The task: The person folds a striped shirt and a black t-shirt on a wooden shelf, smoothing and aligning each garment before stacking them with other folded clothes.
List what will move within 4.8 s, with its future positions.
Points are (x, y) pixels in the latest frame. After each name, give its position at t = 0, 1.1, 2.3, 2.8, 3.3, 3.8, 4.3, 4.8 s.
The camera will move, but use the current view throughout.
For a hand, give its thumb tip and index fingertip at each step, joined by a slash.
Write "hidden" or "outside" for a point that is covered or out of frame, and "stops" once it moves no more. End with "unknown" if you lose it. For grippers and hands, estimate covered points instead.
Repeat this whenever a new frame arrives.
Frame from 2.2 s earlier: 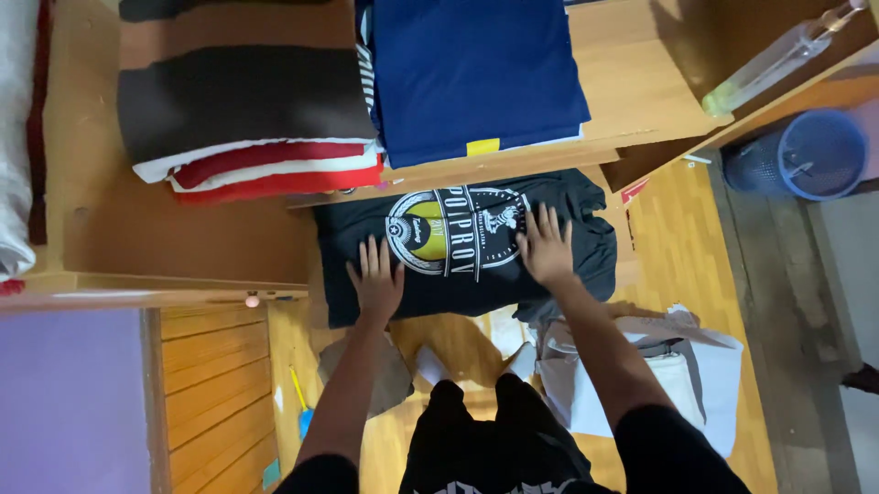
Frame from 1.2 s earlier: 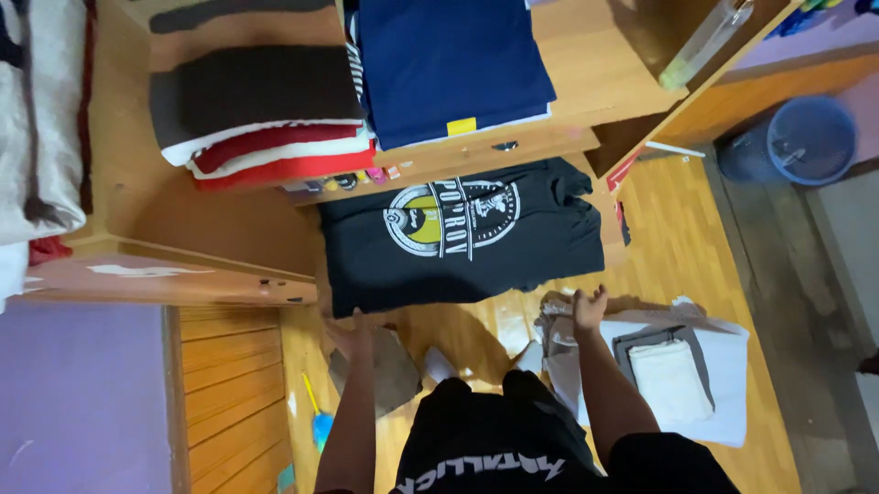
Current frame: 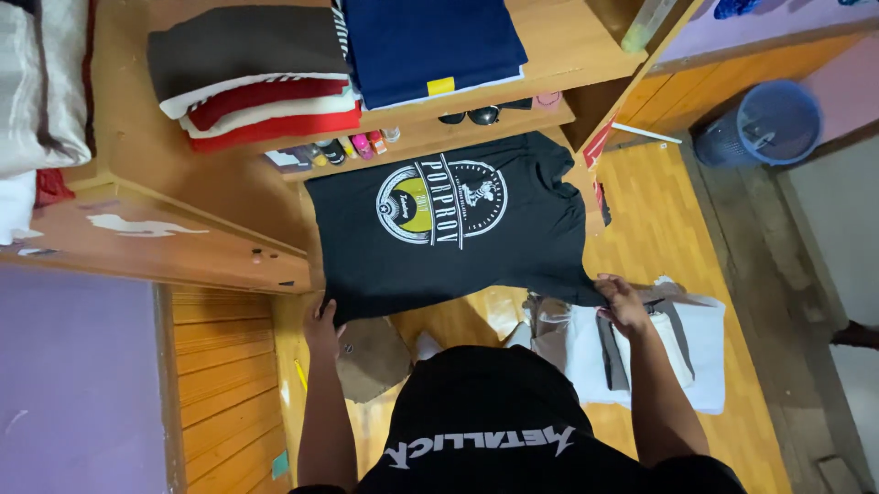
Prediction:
black printed t-shirt: (450, 226) (455, 212) (444, 207) (443, 205) (449, 202) (451, 208) (450, 208) (449, 217)
left hand: (334, 298)/(322, 297) (324, 271)/(325, 270) (323, 228)/(324, 228) (347, 246)/(319, 230) (341, 262)/(331, 267) (341, 274)/(331, 273) (341, 257)/(323, 242) (351, 194)/(331, 168)
right hand: (596, 281)/(600, 277) (617, 205)/(611, 197) (565, 137)/(563, 137) (563, 129)/(563, 130) (551, 206)/(572, 193) (564, 220)/(588, 211) (560, 195)/(584, 178) (535, 135)/(544, 129)

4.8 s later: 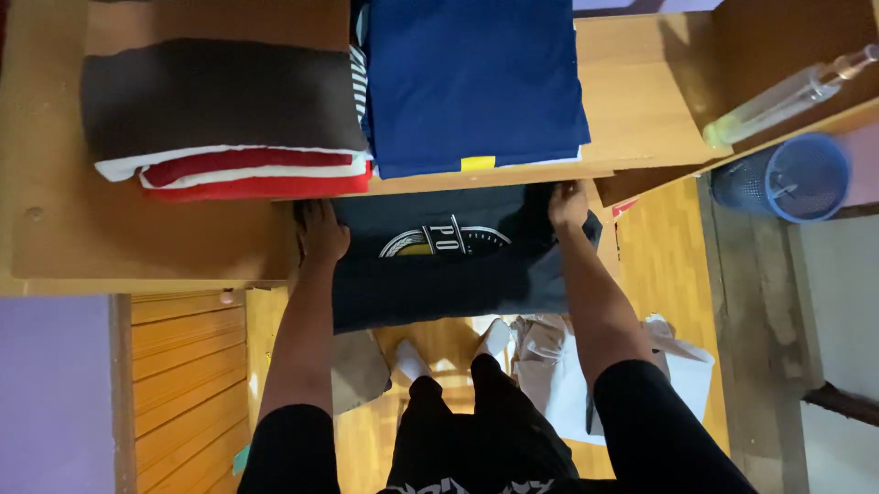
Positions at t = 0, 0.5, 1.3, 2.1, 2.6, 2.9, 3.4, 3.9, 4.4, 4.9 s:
left hand: (344, 225)/(325, 193) (344, 218)/(332, 209) (334, 220)/(327, 204) (333, 275)/(327, 263) (330, 243)/(316, 248) (325, 231)/(313, 242) (323, 216)/(320, 223) (341, 211)/(320, 203) (331, 201)/(305, 190) (369, 248)/(350, 222)
right hand: (559, 182)/(569, 176) (561, 192)/(552, 198) (575, 181)/(585, 175) (602, 228)/(606, 219) (590, 232)/(606, 235) (573, 219)/(594, 208) (592, 225)/(603, 221) (575, 231)/(596, 225) (573, 235)/(596, 225) (524, 242)/(543, 216)

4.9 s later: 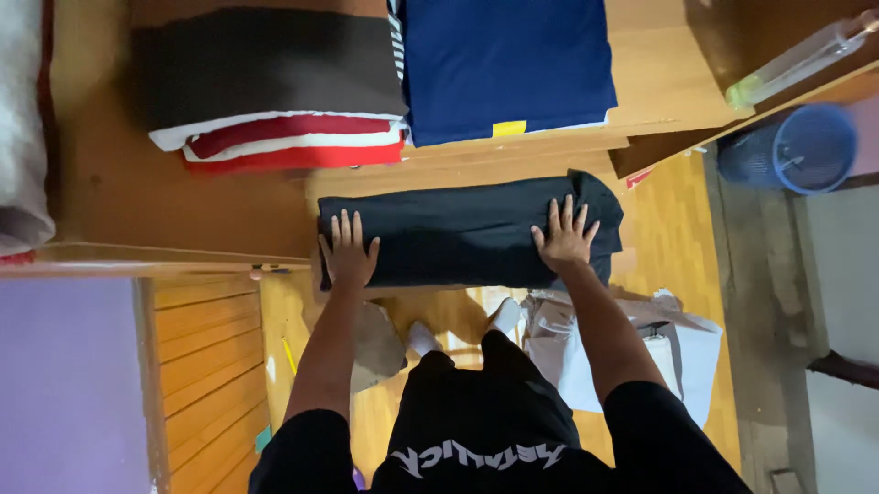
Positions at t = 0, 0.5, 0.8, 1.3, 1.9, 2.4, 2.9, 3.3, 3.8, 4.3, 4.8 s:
left hand: (378, 238)/(358, 212) (403, 252)/(391, 222) (401, 259)/(389, 228) (454, 277)/(460, 243) (481, 267)/(482, 225) (436, 255)/(444, 241) (428, 258)/(425, 242) (404, 272)/(384, 248) (401, 273)/(378, 249) (379, 297)/(357, 271) (349, 300)/(321, 289)
right hand: (534, 229)/(553, 202) (512, 238)/(526, 206) (522, 254)/(536, 226) (571, 242)/(575, 243) (548, 270)/(554, 264) (573, 288)/(574, 281) (566, 284)/(578, 255) (560, 280)/(561, 253) (523, 265)/(544, 228) (488, 279)/(501, 248) (403, 285)/(404, 260)

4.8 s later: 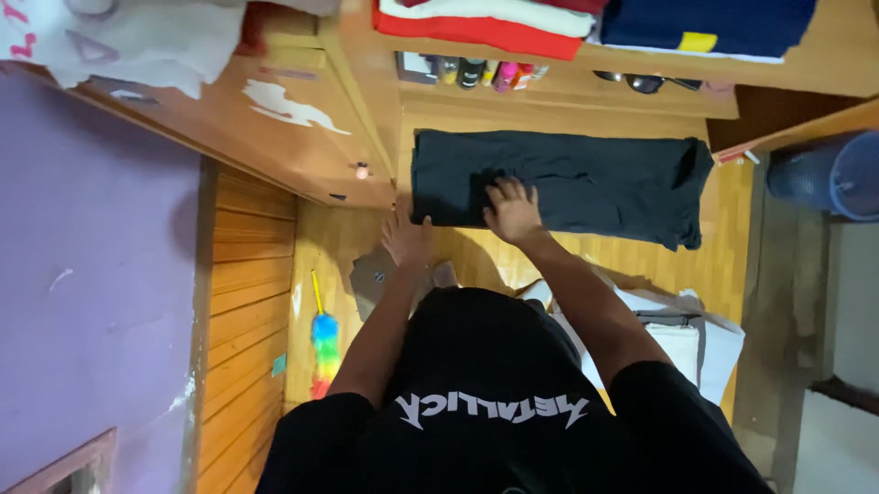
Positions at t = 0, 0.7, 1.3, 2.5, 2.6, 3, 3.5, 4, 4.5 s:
black printed t-shirt: (560, 184) (550, 187) (554, 191) (611, 180) (611, 180) (611, 180) (611, 180) (611, 180) (592, 178)
left hand: (429, 216)/(401, 202) (415, 221)/(417, 230) (423, 219)/(420, 242) (529, 223)/(519, 189) (528, 225)/(517, 193) (524, 226)/(510, 196) (518, 195)/(514, 172) (507, 178)/(515, 155) (478, 155)/(461, 141)
right hand: (485, 212)/(488, 188) (426, 159)/(426, 138) (407, 164)/(430, 148) (534, 213)/(540, 185) (518, 207)/(523, 177) (548, 151)/(568, 122) (548, 200)/(566, 170) (525, 248)/(539, 212) (506, 223)/(507, 222)

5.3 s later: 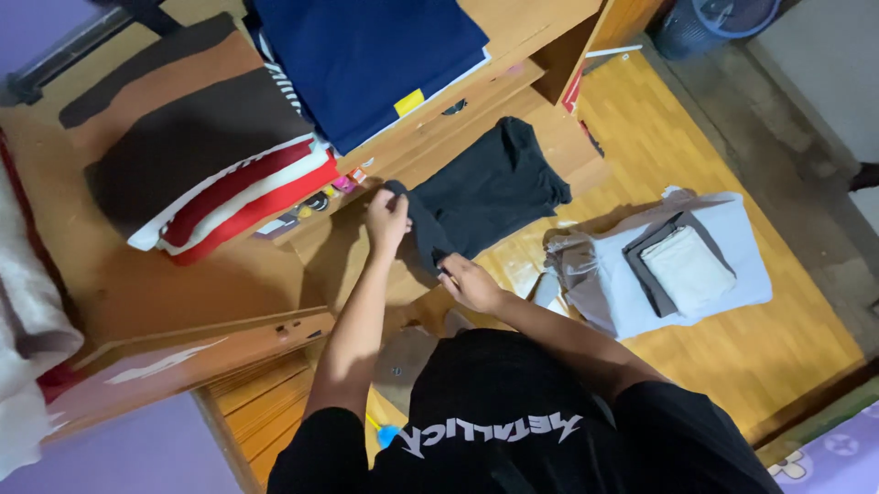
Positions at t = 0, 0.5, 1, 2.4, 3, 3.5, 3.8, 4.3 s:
black printed t-shirt: (483, 195) (496, 186) (488, 188) (503, 198) (495, 197) (494, 203) (492, 211) (494, 241)
left hand: (402, 195)/(400, 196) (438, 183)/(429, 182) (450, 220)/(437, 221) (481, 204)/(455, 184) (473, 235)/(438, 230) (494, 247)/(480, 212) (472, 260)/(482, 227) (454, 250)/(461, 242)
right hand: (437, 275)/(440, 268) (531, 242)/(535, 233) (497, 259)/(486, 223) (517, 233)/(530, 241) (544, 202)/(551, 183) (502, 235)/(495, 203) (526, 236)/(503, 214) (515, 242)/(503, 225)

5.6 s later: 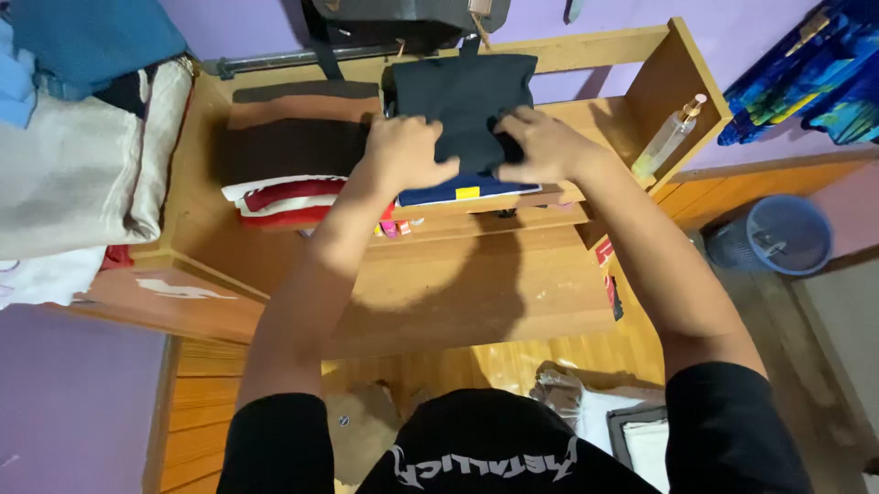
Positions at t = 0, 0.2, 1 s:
black printed t-shirt: (464, 110) (465, 116) (462, 140)
left hand: (450, 158)/(437, 131) (455, 104)/(442, 70) (453, 127)/(427, 97)
right hand: (498, 169)/(498, 136) (478, 97)/(485, 69) (463, 114)/(467, 92)

